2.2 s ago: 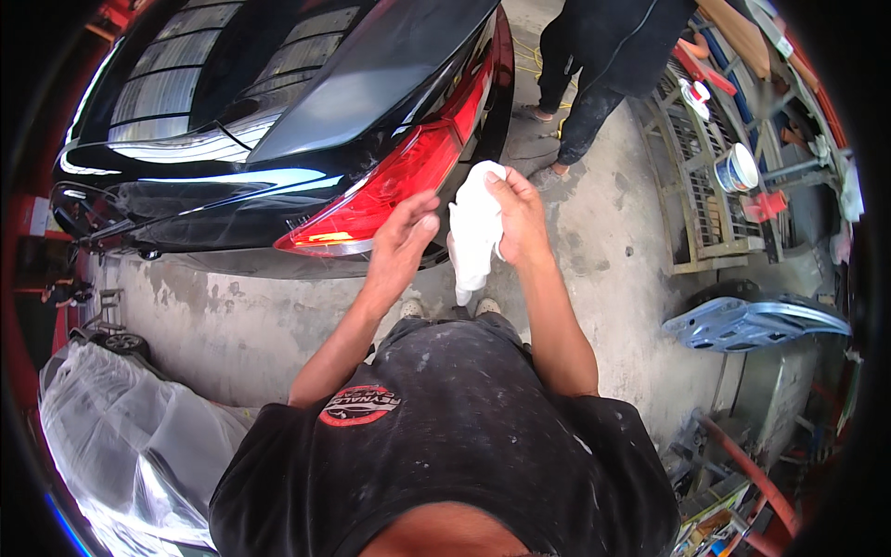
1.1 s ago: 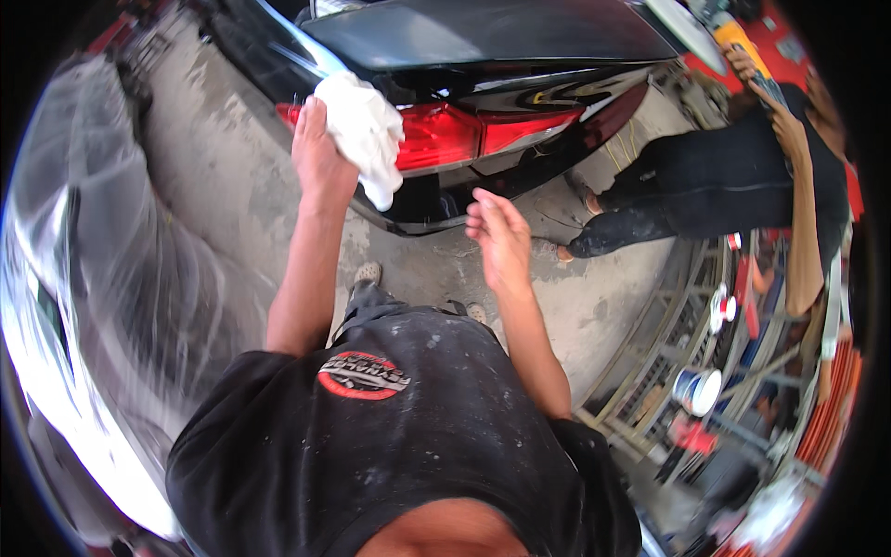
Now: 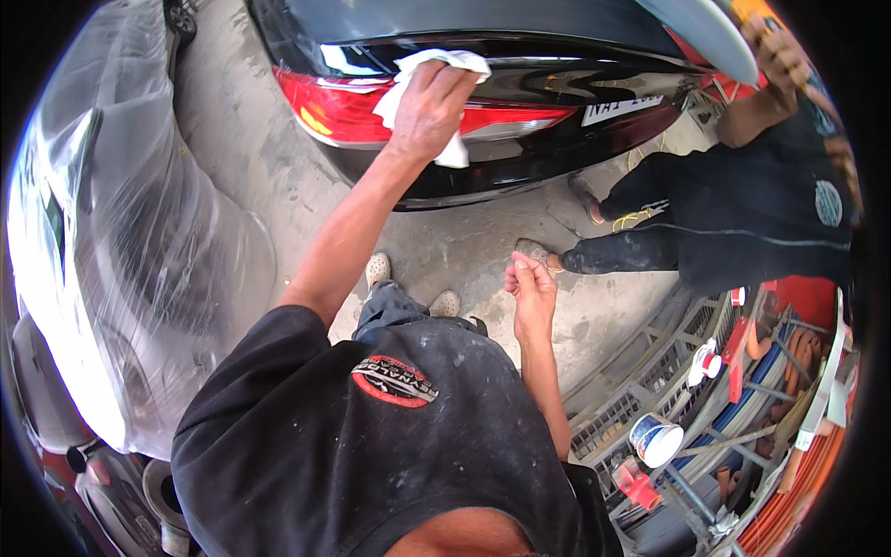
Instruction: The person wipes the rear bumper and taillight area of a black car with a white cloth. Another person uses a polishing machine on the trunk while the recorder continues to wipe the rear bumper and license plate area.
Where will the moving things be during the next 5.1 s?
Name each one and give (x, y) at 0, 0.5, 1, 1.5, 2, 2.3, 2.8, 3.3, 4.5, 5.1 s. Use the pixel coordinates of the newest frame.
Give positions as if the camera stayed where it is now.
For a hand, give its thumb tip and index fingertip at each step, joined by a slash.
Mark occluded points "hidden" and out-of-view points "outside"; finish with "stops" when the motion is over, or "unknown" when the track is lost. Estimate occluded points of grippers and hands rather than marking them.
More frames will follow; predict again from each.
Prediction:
white cloth: (425, 95) (423, 101) (424, 114) (401, 101) (402, 95) (396, 107) (412, 113) (434, 115) (460, 228) (442, 177)
left hand: (475, 92)/(486, 73) (446, 80)/(457, 66) (403, 52)/(400, 46) (430, 58)/(416, 36) (411, 53)/(405, 37) (430, 71)/(417, 44) (427, 60)/(411, 37) (441, 71)/(407, 38) (449, 196)/(464, 182) (424, 151)/(446, 139)
right hand: (519, 263)/(514, 255) (512, 255)/(506, 247) (543, 284)/(539, 276) (529, 279)/(523, 272) (514, 276)/(508, 270) (509, 278)/(502, 271) (501, 277)/(495, 271) (509, 285)/(503, 276) (488, 210)/(487, 190) (483, 151)/(488, 143)

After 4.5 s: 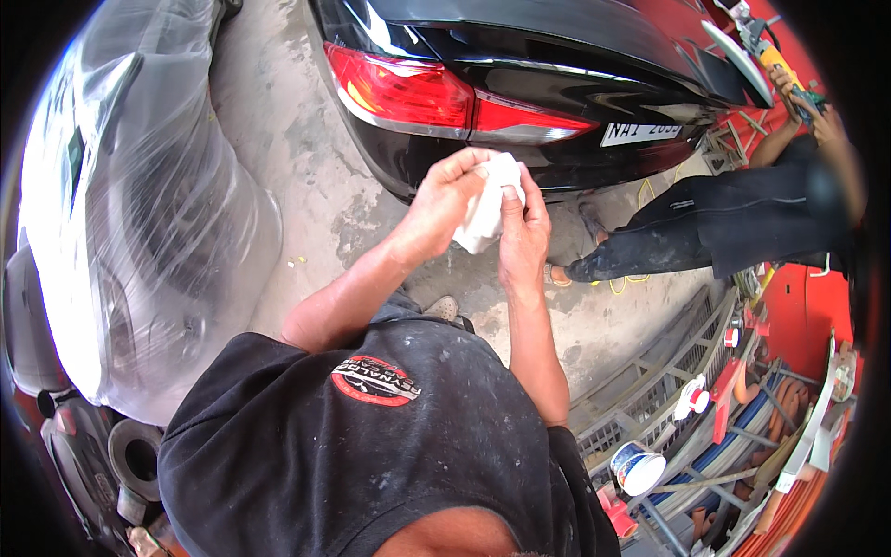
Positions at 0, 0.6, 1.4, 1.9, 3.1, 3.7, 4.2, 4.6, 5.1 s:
white cloth: (487, 202) (476, 157) (462, 78) (461, 70) (454, 121) (468, 125) (437, 109) (445, 110) (470, 120)
left hand: (484, 169)/(498, 160) (464, 130)/(483, 126) (349, 148)/(360, 148) (330, 127)/(345, 131) (320, 119)/(334, 126) (323, 124)/(338, 132) (322, 130)/(338, 138) (324, 138)/(338, 146) (329, 157)/(343, 166)
right hand: (515, 189)/(516, 174) (517, 139)/(521, 134) (486, 59)/(491, 59) (465, 59)/(474, 67) (507, 64)/(515, 75) (511, 68)/(518, 76) (520, 66)/(525, 77) (526, 75)/(533, 82) (539, 85)/(547, 93)

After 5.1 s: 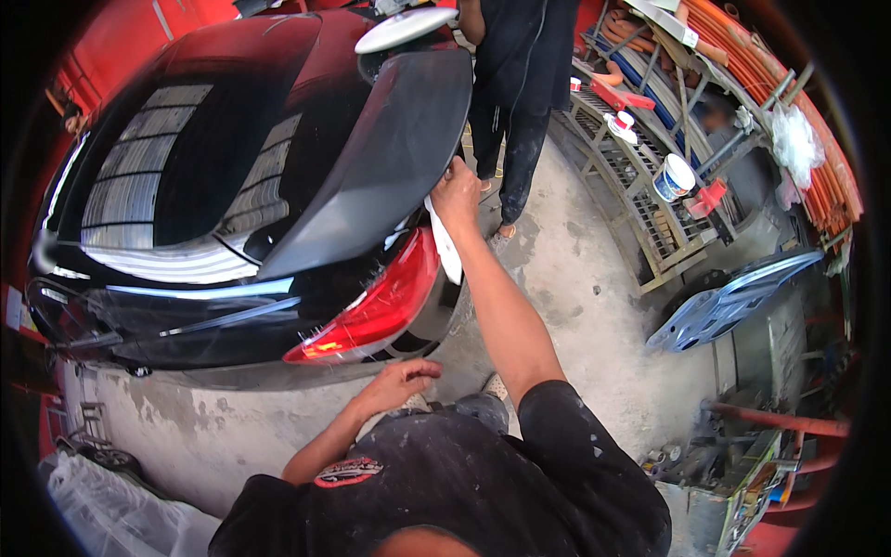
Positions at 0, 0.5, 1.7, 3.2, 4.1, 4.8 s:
white cloth: (444, 240) (530, 333) (613, 209) (434, 174) (458, 199) (451, 208)
left hand: (428, 382)/(438, 371) (498, 314)/(493, 298) (607, 192)/(604, 196) (494, 331)/(487, 327) (503, 323)/(497, 319) (503, 314)/(495, 306)
right hand: (437, 172)/(442, 169) (519, 292)/(513, 294) (615, 187)/(609, 190) (427, 171)/(418, 157) (428, 167)/(425, 162) (424, 172)/(422, 164)

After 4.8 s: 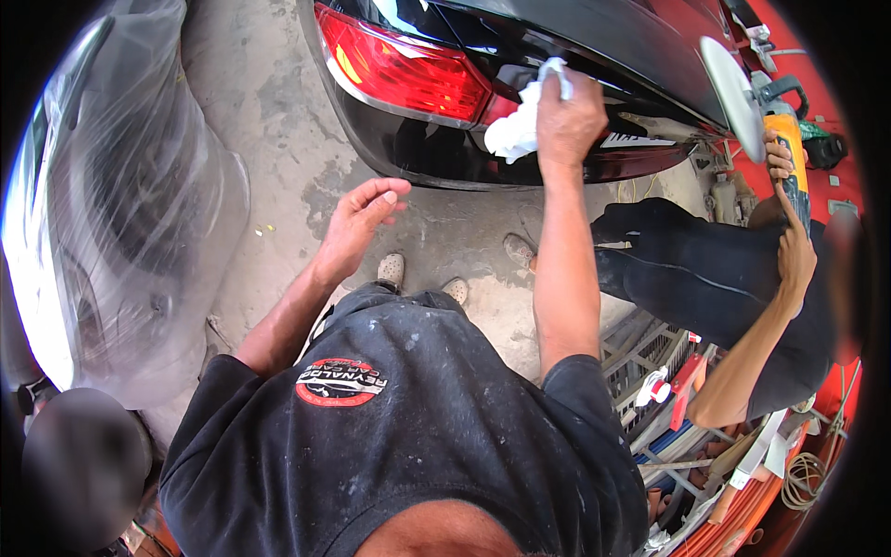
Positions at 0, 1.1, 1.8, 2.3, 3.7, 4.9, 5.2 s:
white cloth: (523, 118) (540, 131) (521, 123) (536, 154) (531, 130) (469, 140) (446, 109)
left hand: (392, 195)/(404, 188) outside (364, 542)/outside (363, 451)/(401, 460) (442, 308)/(482, 289) (450, 103)/(448, 95) (507, 43)/(490, 33)
right hand: (561, 76)/(570, 75) (595, 86)/(602, 90) (567, 71)/(573, 71) (581, 97)/(586, 91) (573, 88)/(581, 87) (549, 188)/(540, 174) (553, 222)/(547, 210)

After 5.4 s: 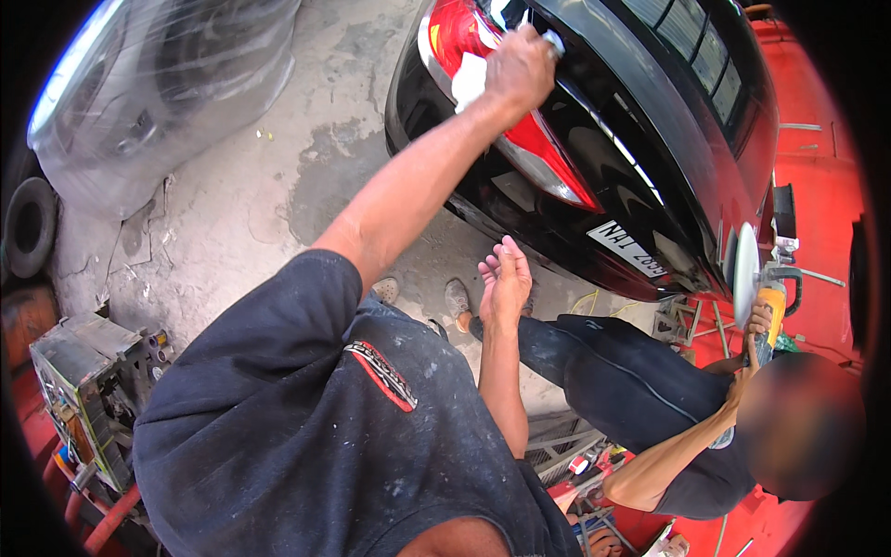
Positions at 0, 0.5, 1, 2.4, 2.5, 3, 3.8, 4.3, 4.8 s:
white cloth: (476, 77) (457, 59) (464, 78) (506, 110) (492, 103) (493, 103) (502, 106) (493, 95) (484, 75)
left hand: (554, 55)/(548, 48) (530, 39)/(538, 27) (541, 63)/(548, 47) (539, 51)/(542, 46) (534, 48)/(543, 44) (534, 58)/(550, 55) (530, 62)/(548, 58) (558, 100)/(575, 97) (541, 80)/(559, 75)
right hand: (506, 247)/(505, 238) (500, 236)/(500, 225) (494, 241)/(494, 231) (489, 239)/(487, 229) (492, 239)/(490, 230) (492, 239)/(491, 230) (491, 235)/(489, 227) (488, 235)/(485, 228) (494, 243)/(492, 235)

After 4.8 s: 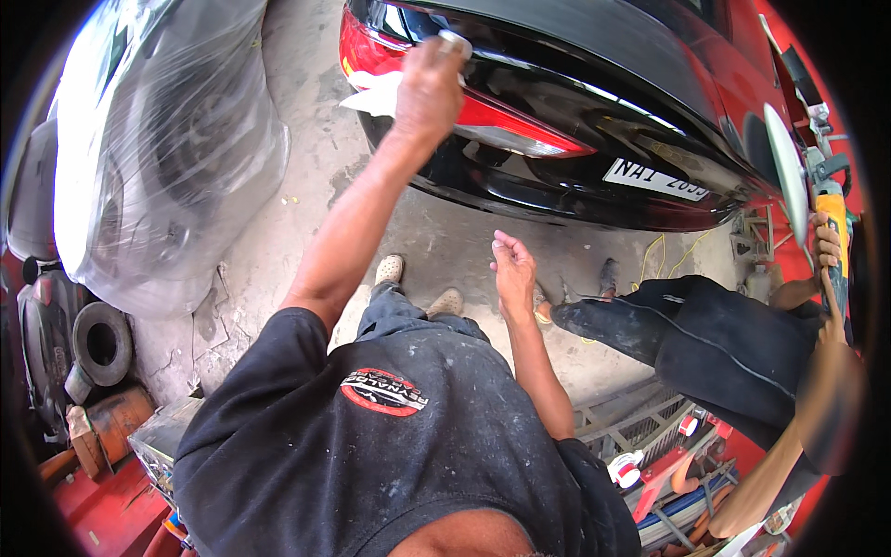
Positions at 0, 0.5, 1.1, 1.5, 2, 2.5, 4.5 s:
white cloth: (387, 92) (482, 122) (438, 116) (430, 109) (442, 74) (472, 91) (499, 368)
left hand: (446, 63)/(462, 47) (474, 71)/(492, 55) (455, 71)/(461, 52) (424, 56)/(439, 40) (432, 19)/(427, 12) (441, 20)/(440, 13) (528, 363)/(530, 358)
right hand: (496, 242)/(494, 234) (484, 238)/(483, 228) (472, 227)/(472, 218) (485, 235)/(484, 227) (484, 240)/(482, 234) (479, 236)/(478, 229) (559, 465)/(558, 459)

